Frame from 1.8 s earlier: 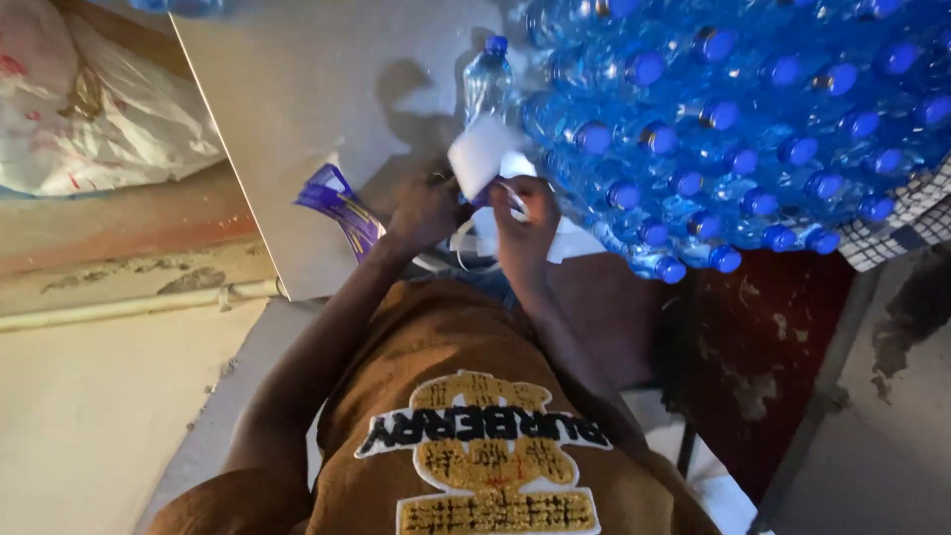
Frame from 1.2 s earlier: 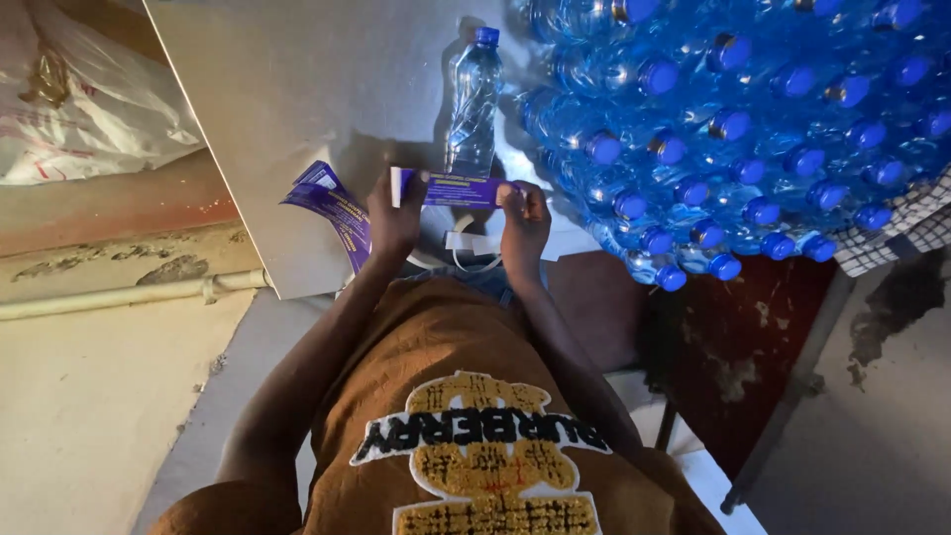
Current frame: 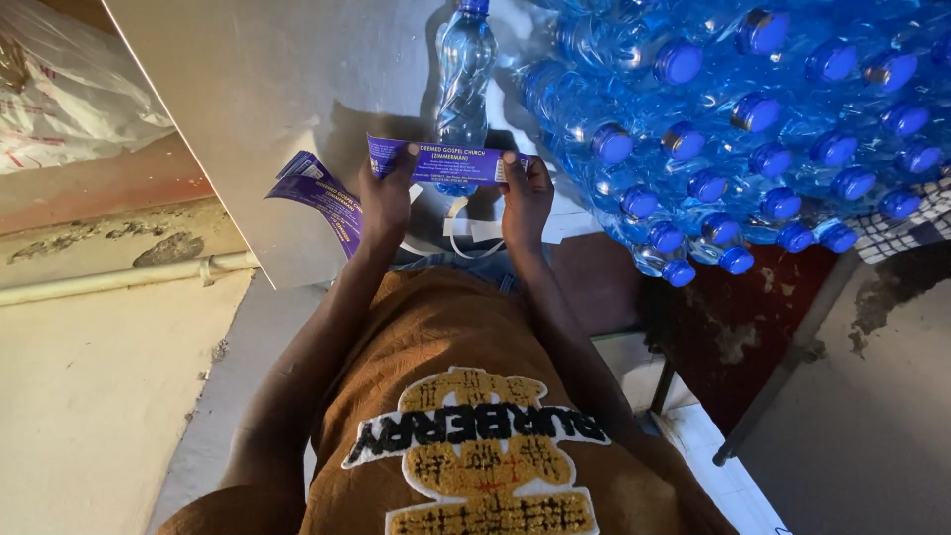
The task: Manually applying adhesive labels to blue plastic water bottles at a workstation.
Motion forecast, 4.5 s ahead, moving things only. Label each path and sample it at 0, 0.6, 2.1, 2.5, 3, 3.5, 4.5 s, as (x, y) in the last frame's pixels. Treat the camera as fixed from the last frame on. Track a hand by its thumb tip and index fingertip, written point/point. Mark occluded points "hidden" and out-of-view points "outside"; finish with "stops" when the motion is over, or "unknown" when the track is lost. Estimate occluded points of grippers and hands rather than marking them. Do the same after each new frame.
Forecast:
blue plastic water bottle: (462, 92) (462, 92) (419, 110) (453, 153) (505, 323) (532, 465) (292, 245)
purple adhesive label: (450, 162) (445, 162) (400, 154) (402, 201) (440, 337) (502, 401) hidden
left hand: (424, 146)/(418, 160) (419, 142)/(413, 159) (385, 134)/(361, 132) (431, 211)/(403, 160) (453, 355)/(406, 288) (492, 391)/(479, 352) (345, 167)/(278, 106)
right hand: (508, 152)/(505, 169) (502, 149)/(498, 162) (430, 81)/(441, 63) (543, 72)/(434, 45) (656, 211)/(511, 206) (598, 326)/(590, 302) (313, 229)/(333, 103)

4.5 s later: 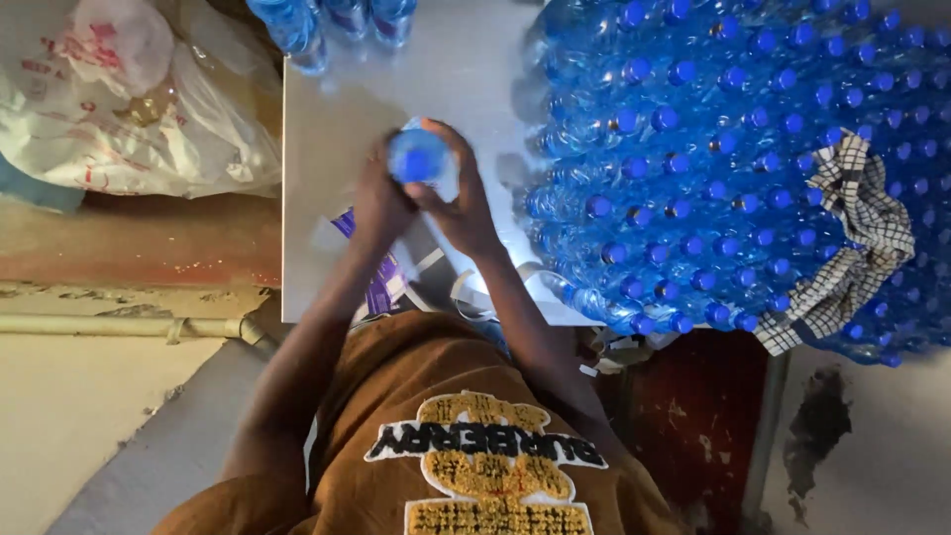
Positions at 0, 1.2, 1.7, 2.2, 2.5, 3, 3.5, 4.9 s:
blue plastic water bottle: (419, 163) (315, 3) (341, 30) stops
purple adhesive label: hidden (354, 235) (367, 261) (448, 221) (498, 223) (531, 257) (519, 251) (637, 296)
left hand: (420, 179)/(392, 130) (287, 54)/outside (295, 121)/(244, 101) (445, 206)/(444, 177) (496, 214)/(488, 202) (522, 238)/(521, 239) (516, 228)/(521, 234) (607, 282)/(592, 280)
right hand: (408, 187)/(449, 115) (329, 63)/(351, 15) (339, 222)/(341, 207) (468, 204)/(458, 193) (521, 234)/(514, 234) (567, 260)/(555, 262) (546, 268)/(541, 270) (663, 335)/(660, 339)

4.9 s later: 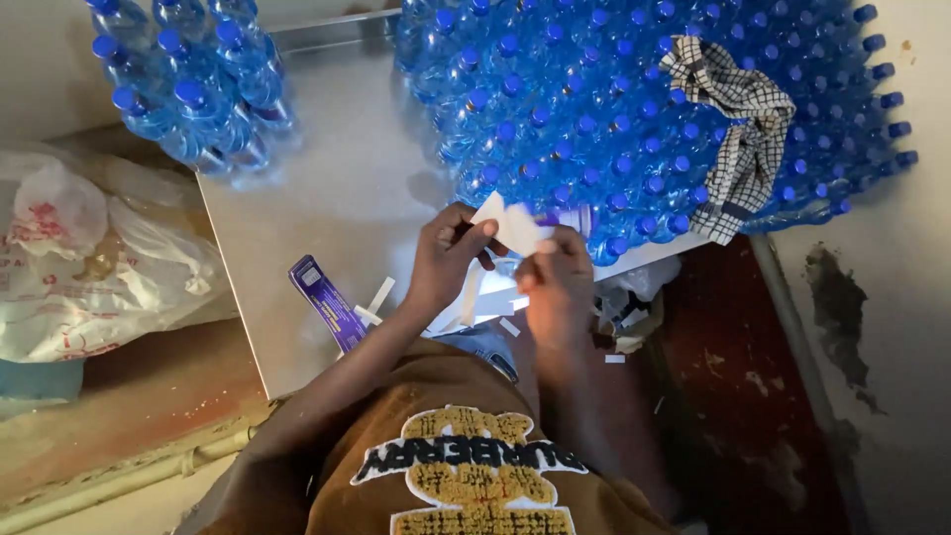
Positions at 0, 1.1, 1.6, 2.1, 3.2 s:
purple adhesive label: (528, 226) (551, 279) (448, 156) (484, 242) (390, 235)
left hand: (497, 225)/(490, 231) (546, 256)/(554, 259) (419, 214)/(419, 215) (474, 262)/(453, 231) (385, 226)/(396, 233)
right hand: (549, 241)/(549, 246) (596, 271)/(590, 273) (549, 358)/(555, 353) (534, 273)/(545, 270) (420, 261)/(425, 258)

